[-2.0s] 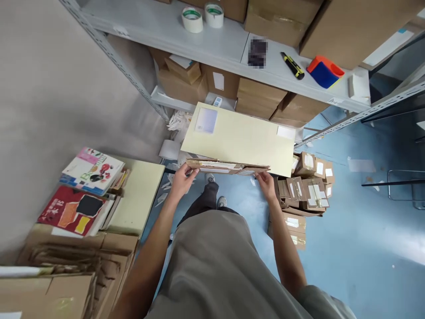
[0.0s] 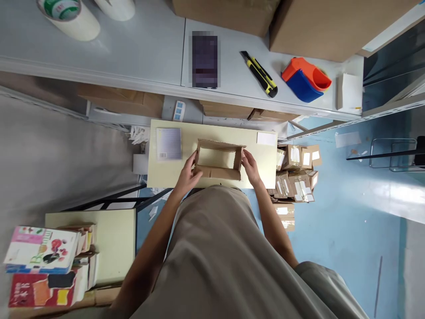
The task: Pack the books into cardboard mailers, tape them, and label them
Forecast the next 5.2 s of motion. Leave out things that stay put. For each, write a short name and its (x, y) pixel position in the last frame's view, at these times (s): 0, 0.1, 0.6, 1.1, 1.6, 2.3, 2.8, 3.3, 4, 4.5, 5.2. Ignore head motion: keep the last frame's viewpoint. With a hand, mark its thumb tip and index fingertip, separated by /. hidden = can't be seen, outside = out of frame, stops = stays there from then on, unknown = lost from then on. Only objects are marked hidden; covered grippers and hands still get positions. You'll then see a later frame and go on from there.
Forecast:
left hand: (202, 171)/(198, 151) (205, 170)/(203, 154) (208, 166)/(203, 159) (207, 163)/(202, 151) (205, 162)/(204, 157) (206, 157)/(206, 152) (206, 157)/(207, 152) (206, 155)/(207, 150) (206, 166)/(206, 162) (206, 165)/(207, 161) (224, 150)/(225, 146)
right hand: (242, 154)/(239, 150) (241, 154)/(239, 149) (240, 154)/(242, 147) (240, 160)/(243, 148) (240, 161)/(239, 158) (242, 157)/(240, 152) (242, 157)/(240, 152) (244, 156)/(242, 150) (239, 168)/(239, 162) (238, 166)/(238, 162) (254, 157)/(253, 149)

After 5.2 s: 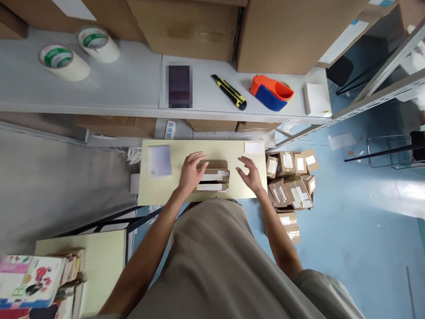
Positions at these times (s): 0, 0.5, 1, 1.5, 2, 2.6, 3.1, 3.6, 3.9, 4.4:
orange and blue tape dispenser: (271, 92) (269, 90) (243, 126) (214, 165) (197, 187) (190, 196) (195, 199) (185, 194) stops
left hand: (206, 162)/(208, 158) (261, 111)/(267, 107) (235, 147)/(238, 144) (205, 180)/(206, 178) (166, 177)/(183, 178) (172, 184)/(181, 187) (176, 181)/(178, 186) (192, 177)/(192, 181) (195, 176)/(195, 180) (198, 193)/(194, 173)
right hand: (237, 167)/(236, 158) (267, 99)/(272, 87) unknown

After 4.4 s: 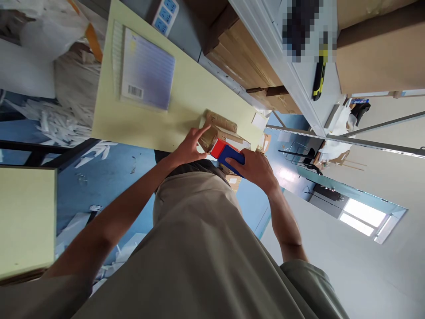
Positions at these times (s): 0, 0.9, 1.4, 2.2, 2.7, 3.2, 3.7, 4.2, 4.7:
small brown cardboard box with white labels: (222, 136) (224, 138) (223, 136) (236, 140) stops
orange and blue tape dispenser: (228, 157) (241, 152) (237, 148) (246, 150) (269, 157) (265, 156) (261, 152) (254, 149) (279, 140)
left hand: (208, 151)/(209, 127) (212, 145)/(218, 133) (212, 144)/(212, 125) (217, 137)/(214, 136) (218, 134)/(215, 134) (216, 134)/(214, 134) (215, 134)/(212, 134) (216, 133)/(212, 133) (269, 137)/(271, 128)
right hand: (226, 158)/(238, 162) (238, 152)/(247, 155) (233, 148)/(240, 147) (245, 150)/(245, 149) (266, 158)/(269, 162) (265, 157)/(263, 157) (260, 154)/(261, 153) (253, 152)/(253, 151) (277, 145)/(277, 143)

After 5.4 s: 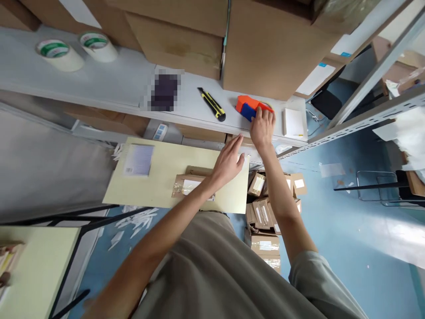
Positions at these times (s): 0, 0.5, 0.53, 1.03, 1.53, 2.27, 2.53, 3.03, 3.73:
small brown cardboard box with white labels: (194, 184) (200, 184) (199, 184) (200, 183) (192, 182) (187, 178) (185, 177) (187, 177) (189, 178)
left hand: (242, 153)/(245, 134) (187, 186)/(177, 181) (190, 186)/(178, 180) (188, 183)/(177, 176) (171, 183)/(173, 181) (167, 180)/(169, 175) (173, 171)/(171, 167) (170, 177)/(171, 174) (173, 189)/(167, 172)
right hand: (256, 117)/(257, 106) (211, 190)/(218, 191) (209, 191)/(218, 192) (212, 185)/(217, 188) (211, 187)/(213, 191) (211, 185)/(212, 181) (206, 177)/(209, 176) (210, 182)/(210, 185) (209, 184)/(209, 184)

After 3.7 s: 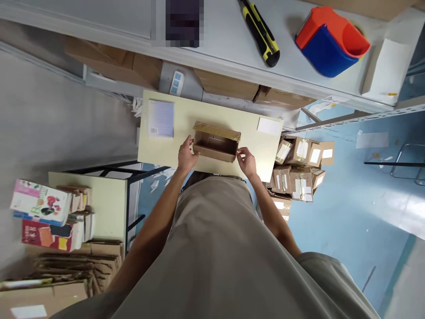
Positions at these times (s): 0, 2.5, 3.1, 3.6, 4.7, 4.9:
small brown cardboard box with white labels: (216, 144) (200, 142) (210, 147) (218, 147) (217, 142) (216, 140)
thin pale lavender books: (161, 119) (148, 121) (200, 117) (221, 136) (217, 141) (217, 141)
left hand: (198, 153)/(190, 134) (141, 124)/(157, 132) (184, 125)/(190, 117) (206, 133)/(216, 129) (206, 156)/(205, 134) (201, 149)/(194, 117)
right hand: (237, 152)/(236, 151) (141, 129)/(153, 136) (199, 145)/(208, 137) (228, 154)/(235, 144) (226, 162)/(244, 132) (229, 155)/(245, 127)

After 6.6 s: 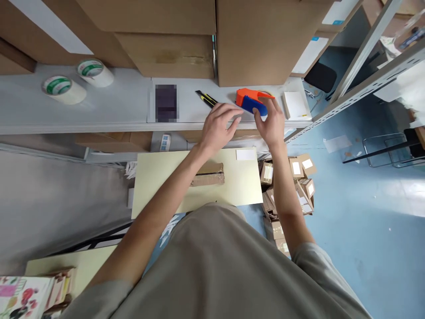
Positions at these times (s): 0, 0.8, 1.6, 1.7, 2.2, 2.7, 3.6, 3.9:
orange and blue tape dispenser: (254, 102) (247, 121) (199, 179) (195, 181) (186, 191) (190, 197) (189, 203) (194, 197)
left hand: (239, 117)/(243, 115) (229, 153)/(231, 149) (167, 190)/(163, 175) (156, 190)/(152, 175) (131, 201)/(135, 192) (141, 202)/(149, 195) (149, 195)/(163, 197) (165, 189)/(176, 195)
right hand: (254, 108)/(254, 98) (246, 133)/(249, 125) (181, 193)/(193, 184) (177, 196)/(191, 186) (165, 205)/(176, 189) (174, 210)/(182, 197) (172, 211)/(183, 204) (176, 202)/(188, 199)

